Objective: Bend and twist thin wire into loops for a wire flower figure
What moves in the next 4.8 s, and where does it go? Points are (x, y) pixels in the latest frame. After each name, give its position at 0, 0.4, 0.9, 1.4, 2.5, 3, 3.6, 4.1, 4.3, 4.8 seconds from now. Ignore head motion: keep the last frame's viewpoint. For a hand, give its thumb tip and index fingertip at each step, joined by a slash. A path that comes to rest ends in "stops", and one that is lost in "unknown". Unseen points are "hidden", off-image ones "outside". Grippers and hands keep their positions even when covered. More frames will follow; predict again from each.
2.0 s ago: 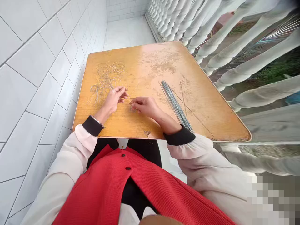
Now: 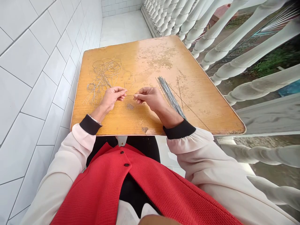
thin silver wire: (130, 95) (131, 94) (128, 95) (129, 95) (132, 86) (130, 87) stops
left hand: (126, 91)/(125, 92) (124, 89)/(124, 90) (124, 91)/(125, 92) (124, 93)/(125, 97) (126, 85)/(125, 90) (125, 91)/(127, 90) (127, 90)/(129, 88) (126, 89)/(130, 88) (128, 88)/(130, 87) (127, 87)/(129, 91)
right hand: (129, 96)/(136, 97) (135, 89)/(137, 94) (129, 93)/(132, 100) (131, 97)/(133, 98) (133, 85)/(135, 90) (132, 86)/(133, 90) (130, 87)/(132, 91) (130, 87)/(132, 91) (130, 86)/(132, 91) (133, 83)/(135, 89)

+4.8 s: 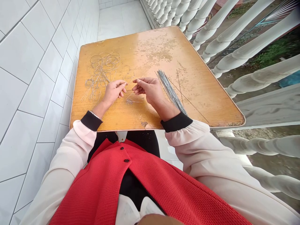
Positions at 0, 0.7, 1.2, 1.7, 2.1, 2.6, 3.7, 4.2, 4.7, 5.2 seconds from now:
thin silver wire: (131, 83) (131, 90) (130, 90) (128, 91) (130, 90) (128, 90) (126, 85) stops
thin silver wire: (180, 88) (180, 88) (180, 88) (180, 88) (180, 88) (180, 88) (180, 93) (196, 88) (147, 86) (126, 75)
left hand: (126, 82)/(128, 86) (128, 81)/(128, 87) (126, 89)/(126, 91) (124, 88)/(125, 88) (125, 88)/(128, 85) (123, 87)/(125, 86) (115, 80)/(119, 75) (116, 79)/(120, 75) (121, 84)/(128, 82) (119, 78)/(120, 81)
right hand: (132, 78)/(134, 83) (135, 75)/(136, 82) (135, 77)/(134, 82) (130, 94)/(129, 95) (136, 89)/(131, 91) (137, 90)/(133, 91) (184, 97)/(186, 99) (199, 88)/(196, 91) (153, 93)/(151, 94) (134, 80)/(134, 84)

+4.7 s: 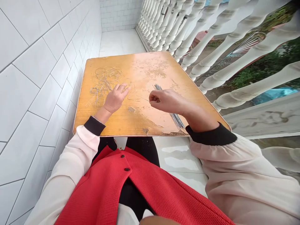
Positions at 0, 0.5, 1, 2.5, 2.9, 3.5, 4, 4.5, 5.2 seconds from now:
thin silver wire: (149, 96) (131, 86) (130, 85) (134, 87) (133, 87) (129, 92) (128, 93) (126, 95) (124, 95)
left hand: (124, 93)/(130, 92) (122, 88)/(123, 91) (123, 83)/(123, 87) (128, 86)/(128, 94) (125, 85)/(126, 91) (122, 84)/(124, 89) (118, 81)/(119, 88) (123, 88)/(127, 90) (119, 90)/(121, 85)
right hand: (153, 103)/(151, 104) (136, 91)/(136, 94) (130, 89)/(133, 95) (134, 86)/(132, 89) (134, 88)/(132, 88) (129, 95)/(127, 95) (130, 98)/(127, 98) (126, 99)/(125, 102) (127, 102)/(124, 105)

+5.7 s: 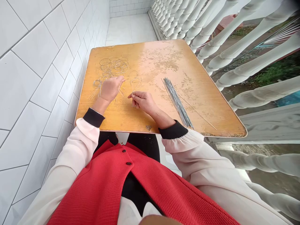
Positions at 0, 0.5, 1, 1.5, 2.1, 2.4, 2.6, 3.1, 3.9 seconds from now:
thin silver wire: (127, 96) (126, 94) (127, 95) (127, 95) (129, 92) (132, 91) (131, 91) (131, 88) (135, 82)
left hand: (123, 80)/(122, 83) (121, 76)/(123, 77) (123, 77)/(124, 83) (121, 76)/(123, 81) (123, 84)/(126, 83) (133, 87)/(134, 87) (130, 84)/(130, 85) (128, 86)/(129, 87) (127, 82)/(129, 83)
right hand: (132, 96)/(129, 100) (130, 94)/(129, 98) (132, 96)/(129, 99) (131, 97)/(128, 99) (130, 93)/(130, 97) (128, 95)/(128, 100) (127, 97)/(128, 100) (133, 97)/(128, 97) (135, 91)/(136, 88)

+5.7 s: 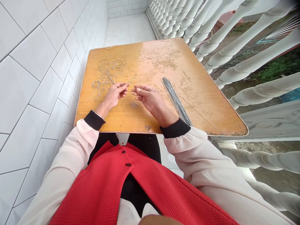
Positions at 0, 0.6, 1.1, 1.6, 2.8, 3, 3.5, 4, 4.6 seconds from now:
thin silver wire: (132, 82) (133, 83) (134, 84) (136, 91) (132, 83) (132, 82) (135, 92) (135, 91) (131, 88)
left hand: (127, 85)/(128, 86) (127, 86)/(128, 87) (129, 88)/(130, 89) (133, 95)/(134, 96) (126, 85)/(127, 89) (127, 84)/(128, 86) (130, 94)/(133, 95) (135, 91)/(134, 95) (130, 83)/(132, 87)
right hand: (133, 89)/(134, 88) (132, 89)/(136, 93) (136, 85)/(138, 90) (143, 78)/(139, 84) (131, 90)/(132, 92) (131, 88)/(133, 91) (136, 84)/(137, 87) (135, 84)/(135, 87) (129, 88)/(130, 91)

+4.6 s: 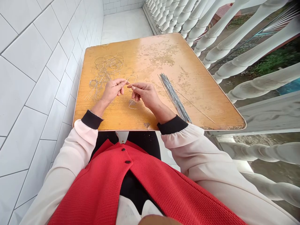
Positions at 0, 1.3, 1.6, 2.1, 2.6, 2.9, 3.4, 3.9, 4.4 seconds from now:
left hand: (128, 80)/(129, 85) (124, 79)/(126, 83) (124, 79)/(126, 83) (130, 86)/(129, 90) (124, 85)/(124, 87) stops
right hand: (127, 86)/(128, 89) (129, 86)/(128, 86) (127, 86)/(128, 87) (132, 83)/(132, 83) (130, 83)/(131, 89) (129, 92)/(129, 93) (125, 89)/(127, 90) (129, 85)/(130, 89) (132, 83)/(133, 88)

